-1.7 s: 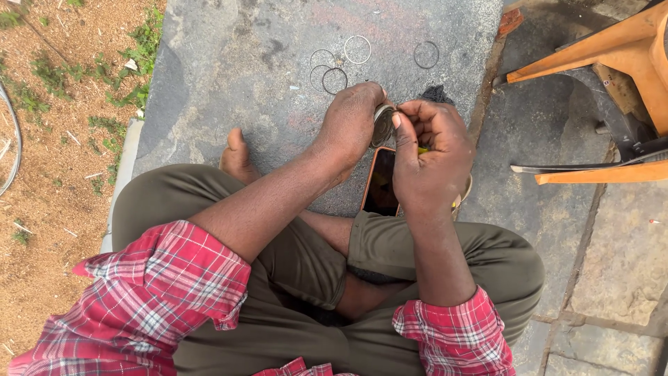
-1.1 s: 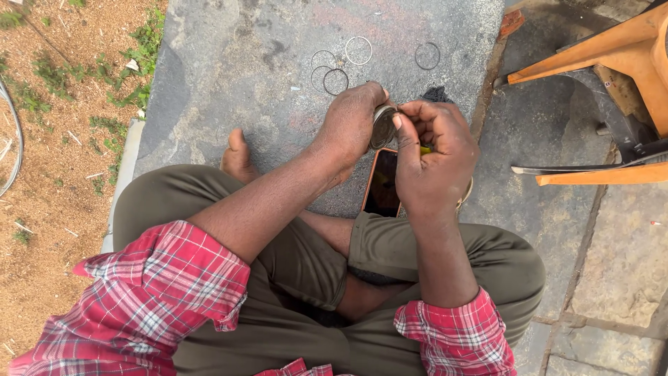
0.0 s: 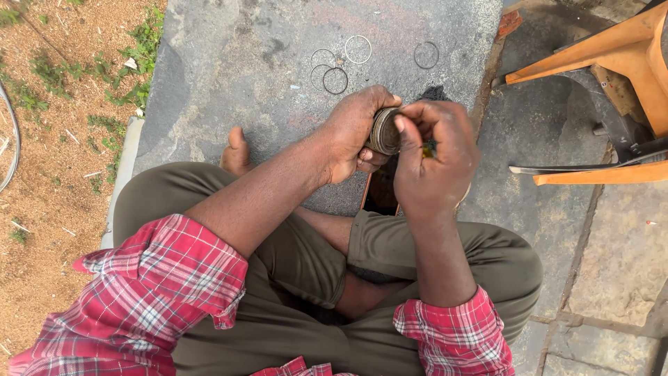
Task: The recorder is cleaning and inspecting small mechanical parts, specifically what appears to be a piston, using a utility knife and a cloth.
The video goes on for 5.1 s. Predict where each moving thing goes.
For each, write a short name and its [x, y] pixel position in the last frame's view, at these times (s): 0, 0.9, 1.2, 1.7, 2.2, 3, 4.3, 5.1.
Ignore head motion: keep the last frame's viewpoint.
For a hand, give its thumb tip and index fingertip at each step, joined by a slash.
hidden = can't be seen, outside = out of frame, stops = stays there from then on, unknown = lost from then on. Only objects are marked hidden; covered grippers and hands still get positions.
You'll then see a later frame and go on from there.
metal piston: [385, 131] [381, 124] [378, 114] [376, 111] [376, 108] [384, 116] [384, 113] [378, 121]
left hand: [391, 99]/[392, 124] [385, 92]/[387, 117] [372, 81]/[393, 100] [378, 75]/[396, 94] [376, 66]/[393, 90] [380, 77]/[400, 95] [381, 78]/[400, 97] [369, 70]/[391, 88]
right hand: [400, 116]/[409, 114] [400, 119]/[405, 114] [401, 121]/[407, 117] [387, 132]/[392, 124] [379, 137]/[386, 129] [388, 123]/[393, 122] [398, 121]/[402, 118] [394, 123]/[401, 120]

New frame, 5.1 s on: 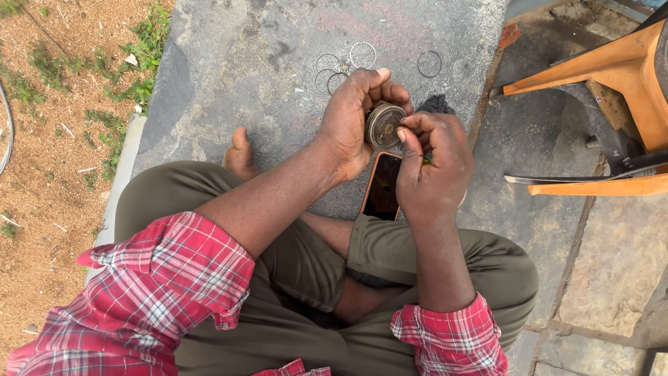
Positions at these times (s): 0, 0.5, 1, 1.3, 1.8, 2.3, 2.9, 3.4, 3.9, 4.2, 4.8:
metal piston: [385, 125] [386, 129] [383, 131] [380, 133] [378, 135] [352, 83] [362, 93] [369, 101] hidden hidden hidden
yellow utility knife: [427, 161] [426, 157] [425, 152] [466, 169] [467, 158] [317, 124] stops
dark gray rag: [435, 106] [435, 106] [435, 106] [435, 106] [435, 106] [435, 106] [337, 77] [388, 95] [356, 148] [386, 125] [404, 306]
left hand: [379, 75]/[399, 93] [389, 99]/[403, 104] [384, 99]/[403, 105] [388, 101]/[405, 111] [387, 101]/[399, 111] [349, 52]/[363, 48] [367, 69]/[390, 83] [364, 58]/[385, 88] [383, 82]/[383, 84] [375, 98]/[388, 70] [385, 195]/[399, 137]
right hand: [403, 127]/[409, 125] [406, 122]/[414, 120] [399, 120]/[406, 117] [388, 128]/[392, 123] [382, 126]/[388, 122] [395, 104]/[415, 82] [382, 74]/[366, 49] [433, 78]/[409, 68] [376, 109]/[393, 90] [394, 118]/[397, 105] [383, 193]/[400, 172]

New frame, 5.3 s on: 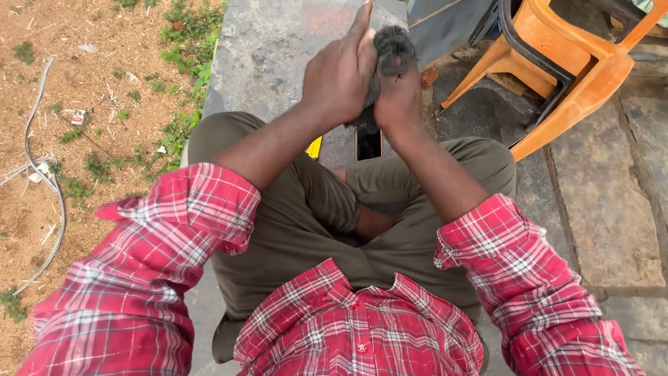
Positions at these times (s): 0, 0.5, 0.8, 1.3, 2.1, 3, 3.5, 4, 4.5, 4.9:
metal piston: hidden hidden hidden hidden hidden [354, 38] [365, 34] [375, 31] [354, 70] [343, 41]
dark gray rag: [391, 57] [433, 98] [393, 110] [420, 20] [378, 92] outside [366, 2] [395, 7] outside outside
left hand: [370, 42]/outside [414, 53]/[408, 42] [393, 92]/[396, 37] [383, 50]/[363, 63] [380, 78]/[355, 79] [360, 27]/[339, 45] [335, 86]/[343, 93] [378, 49]/[373, 15] [352, 78]/[346, 54] [352, 53]/[342, 26]
right hand: [374, 62]/[377, 48] [411, 79]/[425, 39] [387, 85]/[366, 90] [396, 52]/[378, 50] [367, 103]/[359, 108] [367, 7]/[366, 2] [347, 45]/[355, 36] [394, 46]/[383, 48] [363, 41]/[352, 43] [396, 13]/[369, 16]

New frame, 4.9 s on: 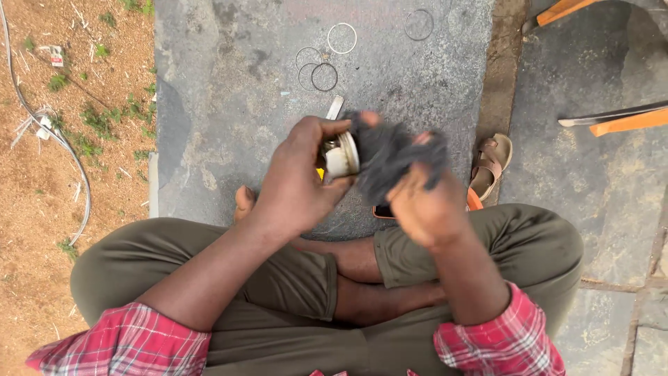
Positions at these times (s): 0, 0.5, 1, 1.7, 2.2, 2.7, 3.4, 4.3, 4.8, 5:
metal piston: [340, 156] [341, 157] [258, 151] hidden hidden [354, 203] [335, 196] [315, 184] stops
yellow utility knife: [324, 151] [324, 151] [324, 151] [324, 151] [324, 151] [324, 151] [324, 151] [426, 65] [412, 138] [411, 140]
dark gray rag: [395, 157] [417, 152] [321, 223] [341, 186] [345, 181] [375, 137] hidden [269, 168] stops
left hand: [352, 176]/[340, 127] [351, 178]/[355, 134] [197, 91]/[264, 127] [329, 145]/[348, 156] [322, 138]/[348, 170] [331, 139]/[364, 168] [306, 133]/[359, 179] [298, 133]/[338, 167] [298, 132]/[343, 168] [301, 135]/[344, 171]
right hand: [434, 122]/[386, 110] [438, 122]/[410, 120] [346, 215]/[321, 193] [335, 216]/[335, 131] [337, 183]/[337, 141] [377, 142]/[357, 131] [329, 149]/[321, 110] [391, 137]/[400, 128] [375, 188]/[380, 178] [369, 189]/[376, 179]

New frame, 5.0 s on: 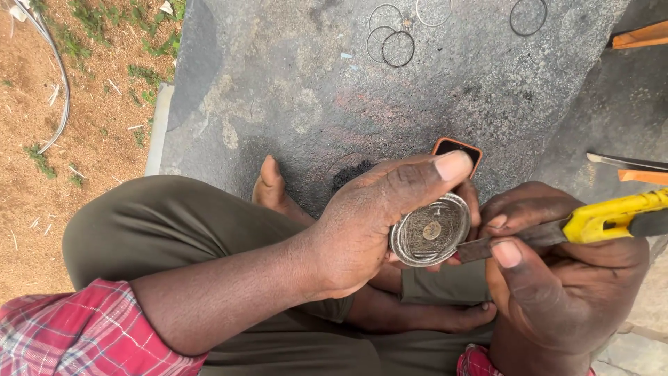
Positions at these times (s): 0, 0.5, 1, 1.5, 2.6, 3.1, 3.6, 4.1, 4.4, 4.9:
metal piston: [430, 230] [425, 223] [427, 222] [430, 217] [420, 197] [417, 195] [419, 193] stops
yellow utility knife: [616, 220] [605, 222] [603, 221] [618, 219] [602, 237] [600, 247] [616, 240] [643, 242] [663, 231] [654, 241]
left hand: [441, 159]/[471, 216] [433, 154]/[462, 214] [439, 155]/[464, 211] [442, 149]/[465, 208] [425, 136]/[444, 179] [418, 135]/[437, 177] [424, 132]/[441, 172] [417, 133]/[439, 176] [419, 130]/[441, 176] [415, 129]/[436, 173]
right hand: [495, 248]/[504, 234] [488, 235]/[498, 229] [480, 239]/[485, 228] [496, 227]/[498, 221] [475, 210]/[487, 200] [472, 208]/[486, 197] [474, 207]/[486, 196] [471, 213]/[484, 198] [475, 219]/[488, 205] [472, 213]/[482, 197]

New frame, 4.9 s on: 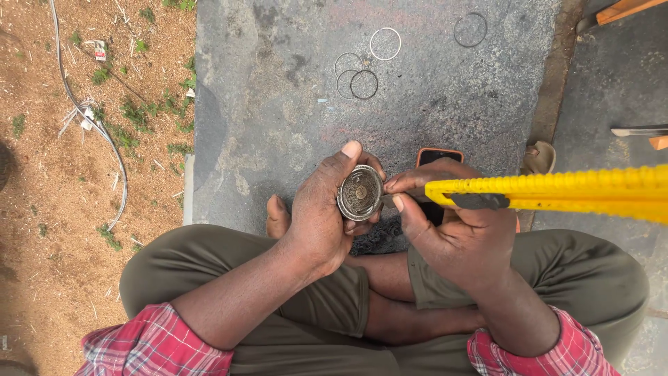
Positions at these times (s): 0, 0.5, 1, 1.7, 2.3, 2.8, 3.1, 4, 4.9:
yellow utility knife: [527, 192] [522, 197] [519, 185] [517, 167] [513, 165] [515, 169] [516, 162] [515, 170] [509, 169]

